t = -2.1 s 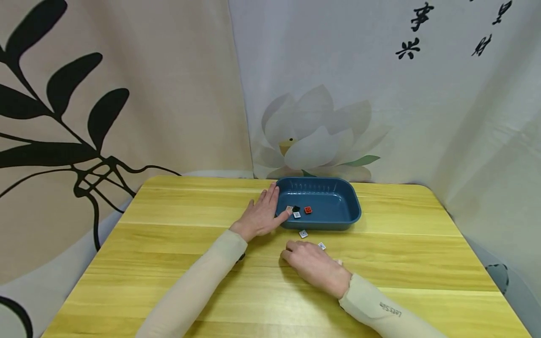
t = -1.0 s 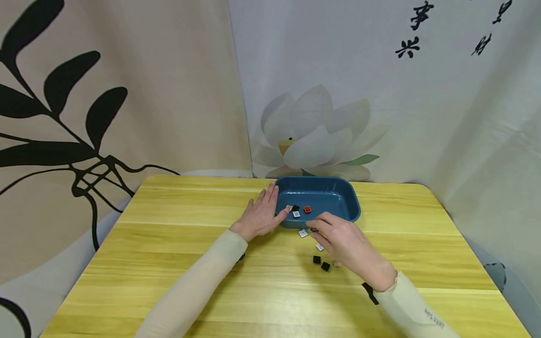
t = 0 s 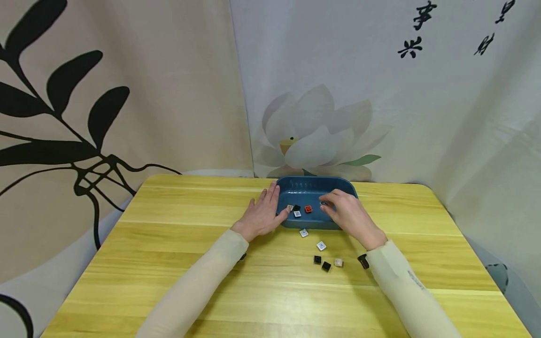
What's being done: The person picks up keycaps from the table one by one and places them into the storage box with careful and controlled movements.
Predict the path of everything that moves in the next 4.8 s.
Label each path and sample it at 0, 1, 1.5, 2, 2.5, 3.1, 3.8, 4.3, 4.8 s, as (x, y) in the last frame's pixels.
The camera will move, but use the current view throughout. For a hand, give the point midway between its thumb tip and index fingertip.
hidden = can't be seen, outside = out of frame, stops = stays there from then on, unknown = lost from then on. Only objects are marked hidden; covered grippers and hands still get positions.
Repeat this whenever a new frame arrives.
white keycap: (304, 233) (304, 233) (304, 233) (304, 233) (304, 233) hidden hidden (304, 243) (304, 246)
right hand: (315, 205) (310, 208) (310, 207) (309, 202) (301, 222) (294, 239) (295, 242) (295, 243) (297, 246)

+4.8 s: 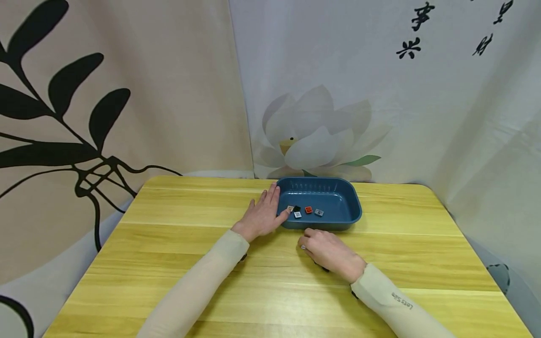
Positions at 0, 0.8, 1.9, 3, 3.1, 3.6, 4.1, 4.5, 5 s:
white keycap: (303, 247) (307, 241) (324, 209) (326, 203) stops
right hand: (297, 247) (299, 243) (315, 212) (320, 202) (320, 202) (319, 203) (317, 209) (320, 221) (317, 243)

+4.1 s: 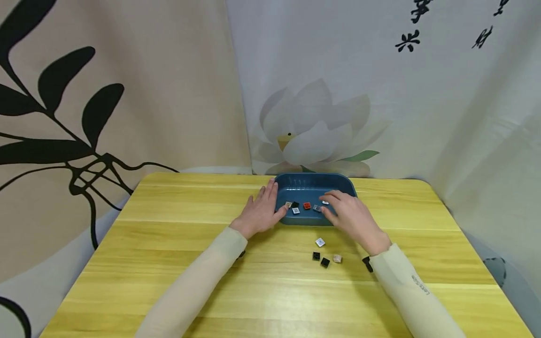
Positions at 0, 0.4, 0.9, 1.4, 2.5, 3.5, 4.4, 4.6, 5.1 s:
white keycap: (320, 242) (320, 242) (320, 242) (320, 242) (322, 247) (323, 241) (321, 219) (320, 212) (314, 204)
right hand: (315, 206) (318, 218) (315, 239) (311, 246) (315, 249) (315, 242) (313, 220) (311, 215) (306, 205)

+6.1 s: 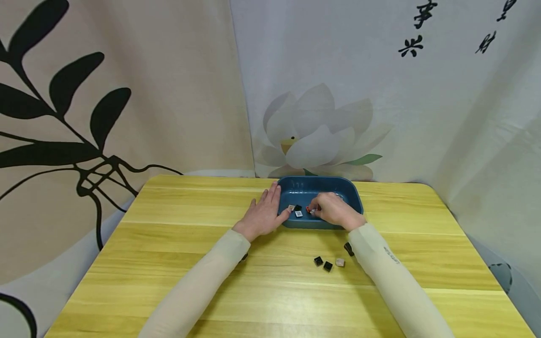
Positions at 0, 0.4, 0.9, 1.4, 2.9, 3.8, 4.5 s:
right hand: (305, 212) (304, 213) (312, 206) (320, 217) (328, 257) (329, 263) (329, 265)

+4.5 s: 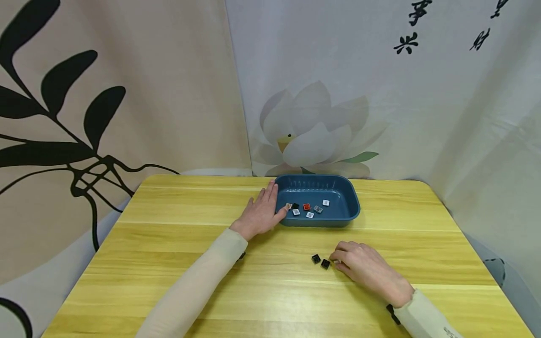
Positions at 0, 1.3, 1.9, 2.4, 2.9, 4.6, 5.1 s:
beige keycap: (336, 261) (336, 233) (330, 204) (327, 205) stops
right hand: (327, 262) (328, 233) (322, 207) (320, 205) (320, 207) (314, 251) (317, 261)

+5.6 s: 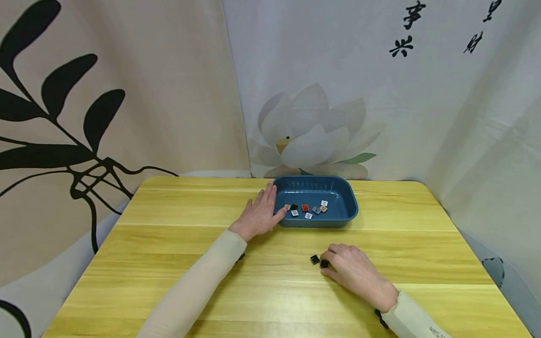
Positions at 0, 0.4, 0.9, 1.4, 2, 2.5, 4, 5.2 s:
black keycap: (325, 264) (325, 264) (325, 254) (327, 241) (329, 204) (329, 204) (327, 215) (327, 215)
right hand: (317, 265) (317, 264) (318, 256) (320, 242) (322, 208) (321, 211) (309, 241) (306, 267)

